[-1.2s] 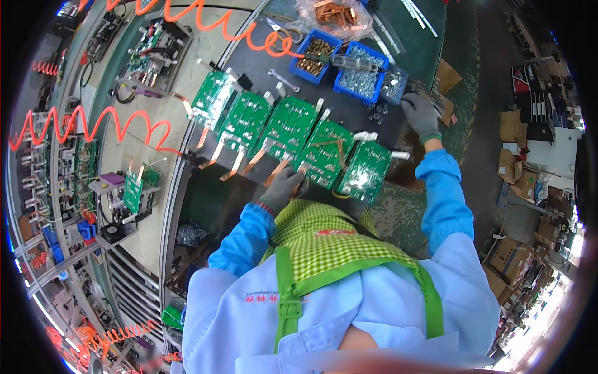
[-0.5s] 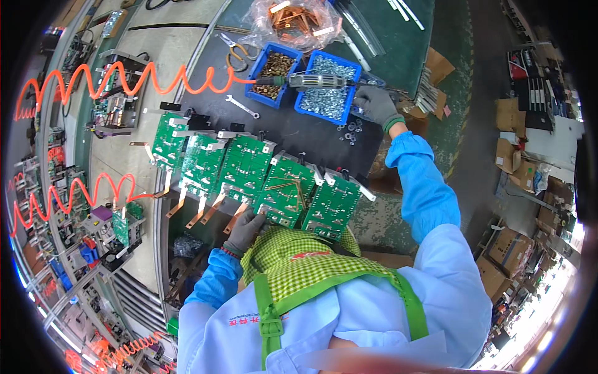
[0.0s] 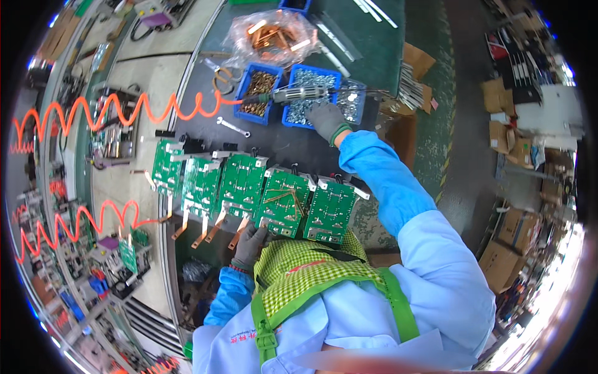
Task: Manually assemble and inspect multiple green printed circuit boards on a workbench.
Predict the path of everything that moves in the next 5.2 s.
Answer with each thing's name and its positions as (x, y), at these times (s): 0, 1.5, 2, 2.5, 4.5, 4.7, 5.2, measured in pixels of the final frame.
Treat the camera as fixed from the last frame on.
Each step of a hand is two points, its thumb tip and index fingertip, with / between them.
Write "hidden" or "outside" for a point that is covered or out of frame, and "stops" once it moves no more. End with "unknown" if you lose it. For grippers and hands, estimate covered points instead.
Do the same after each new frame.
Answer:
left hand: (264, 226)/(268, 227) (270, 227)/(273, 218) (266, 211)/(270, 214) (265, 214)/(270, 214) (271, 217)/(274, 216) (271, 215)/(275, 214) (271, 228)/(275, 224)
right hand: (316, 117)/(314, 116) (278, 220)/(272, 215) (274, 217)/(267, 208) (271, 217)/(269, 212) (266, 217)/(270, 207) (266, 214)/(274, 206) (270, 222)/(273, 211)

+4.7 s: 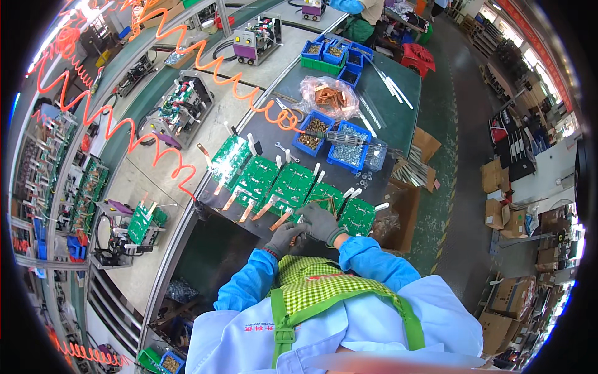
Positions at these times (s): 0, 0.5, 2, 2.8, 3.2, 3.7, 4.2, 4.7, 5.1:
flat copper strip: hidden hidden (353, 235) (336, 237) (328, 239) (316, 251) hidden hidden hidden
left hand: (301, 227)/(304, 228) (297, 239)/(302, 236) (320, 240)/(325, 243) (318, 233)/(322, 235) (320, 235)/(323, 235) (324, 237)/(325, 240) (321, 236)/(321, 243) (313, 242)/(313, 247) (311, 243)/(311, 248)
right hand: (301, 220)/(307, 217) (302, 228)/(305, 221) (345, 230)/(340, 230) (343, 242)/(344, 240) (329, 251)/(336, 247) (317, 256)/(320, 251) (390, 157)/(389, 152) (369, 159)/(367, 156) (372, 155)/(372, 154)

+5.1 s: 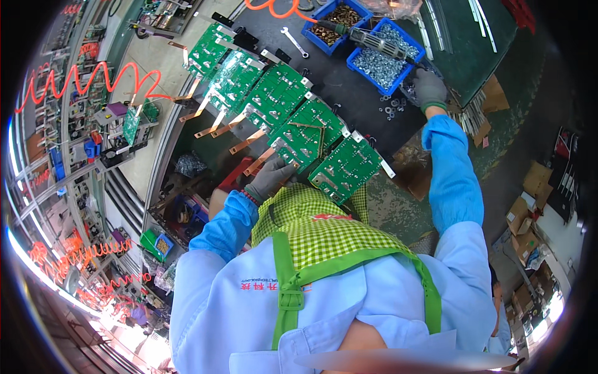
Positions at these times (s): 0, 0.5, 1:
right hand: (417, 78)/(419, 76) (397, 77)/(397, 72) (381, 61)/(381, 61)

